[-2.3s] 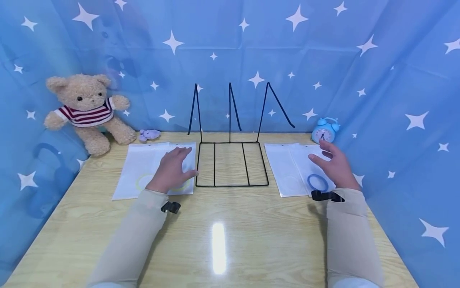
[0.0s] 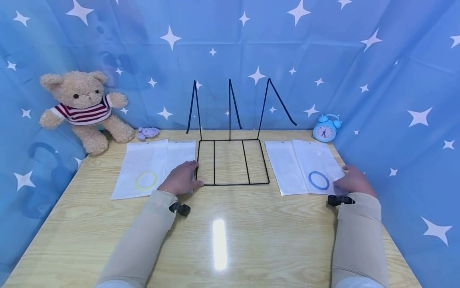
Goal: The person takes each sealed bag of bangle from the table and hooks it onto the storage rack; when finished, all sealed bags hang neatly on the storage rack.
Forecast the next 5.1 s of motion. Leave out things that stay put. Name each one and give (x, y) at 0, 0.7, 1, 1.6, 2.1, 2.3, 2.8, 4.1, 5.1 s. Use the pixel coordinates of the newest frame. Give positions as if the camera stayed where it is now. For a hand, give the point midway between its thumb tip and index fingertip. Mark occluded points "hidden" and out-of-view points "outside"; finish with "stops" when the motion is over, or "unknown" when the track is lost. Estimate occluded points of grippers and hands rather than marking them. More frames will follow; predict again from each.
sealed bag with blue bangle: (316, 166) (315, 167) (314, 166) (310, 158) (306, 147) (306, 147) (310, 150) (298, 147) (291, 146)
right hand: (347, 177) (345, 177) (345, 176) (341, 168) (338, 159) (337, 158) (342, 160) (330, 158) (319, 156)

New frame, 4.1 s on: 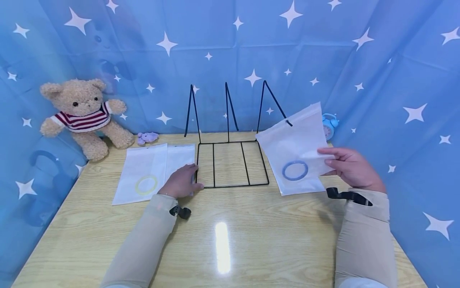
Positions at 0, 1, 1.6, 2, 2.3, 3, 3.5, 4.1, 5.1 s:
sealed bag with blue bangle: (295, 146) (289, 146) (283, 136) (280, 129) (280, 125) (278, 116) (275, 115) (267, 111) (267, 111)
right hand: (327, 157) (316, 155) (312, 150) (311, 147) (310, 147) (304, 144) (303, 142) (314, 145) (313, 166)

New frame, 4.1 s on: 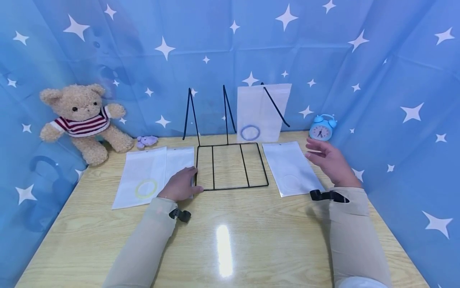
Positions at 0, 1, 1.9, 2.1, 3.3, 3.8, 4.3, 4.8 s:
sealed bag with white bangle: (290, 168) (290, 168) (289, 168) (289, 168) (287, 167) (287, 164) (288, 157) (297, 147)
right hand: (312, 145) (311, 167) (314, 175) (313, 175) (310, 173) (313, 170) (318, 163) (324, 154)

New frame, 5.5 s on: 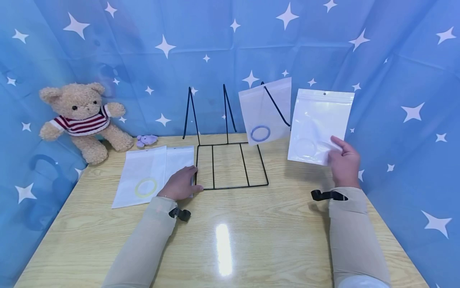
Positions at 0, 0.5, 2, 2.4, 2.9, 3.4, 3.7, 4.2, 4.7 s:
sealed bag with white bangle: (321, 128) (312, 129) (263, 158) (264, 160) (258, 157) (256, 152) (252, 154) stops
right hand: (339, 144) (331, 143) (296, 160) (297, 162) (292, 162) (288, 165) (285, 166) stops

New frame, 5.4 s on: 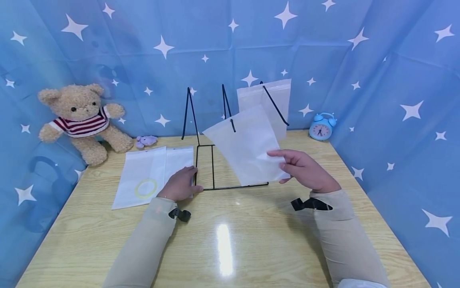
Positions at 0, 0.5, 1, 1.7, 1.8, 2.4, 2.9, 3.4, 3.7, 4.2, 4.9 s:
sealed bag with white bangle: (248, 147) (246, 146) (244, 145) (243, 136) (244, 135) (238, 131) (230, 130) (233, 133) (235, 127) (235, 122) (228, 119)
right hand: (279, 160) (277, 159) (276, 161) (277, 153) (278, 153) (275, 155) (266, 171) (261, 168) (262, 163) stops

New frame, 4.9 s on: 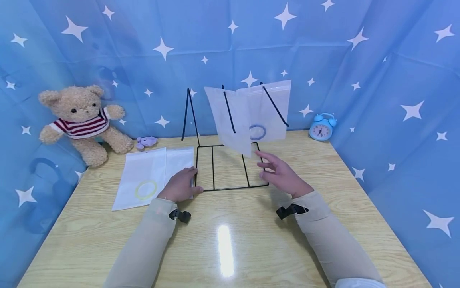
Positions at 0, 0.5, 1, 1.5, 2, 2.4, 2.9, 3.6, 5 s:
sealed bag with yellow bangle: (141, 178) (141, 178) (141, 178) (141, 178) (142, 175) (142, 176) (144, 176) (149, 170) (162, 160)
right hand: (263, 162) (271, 174) stops

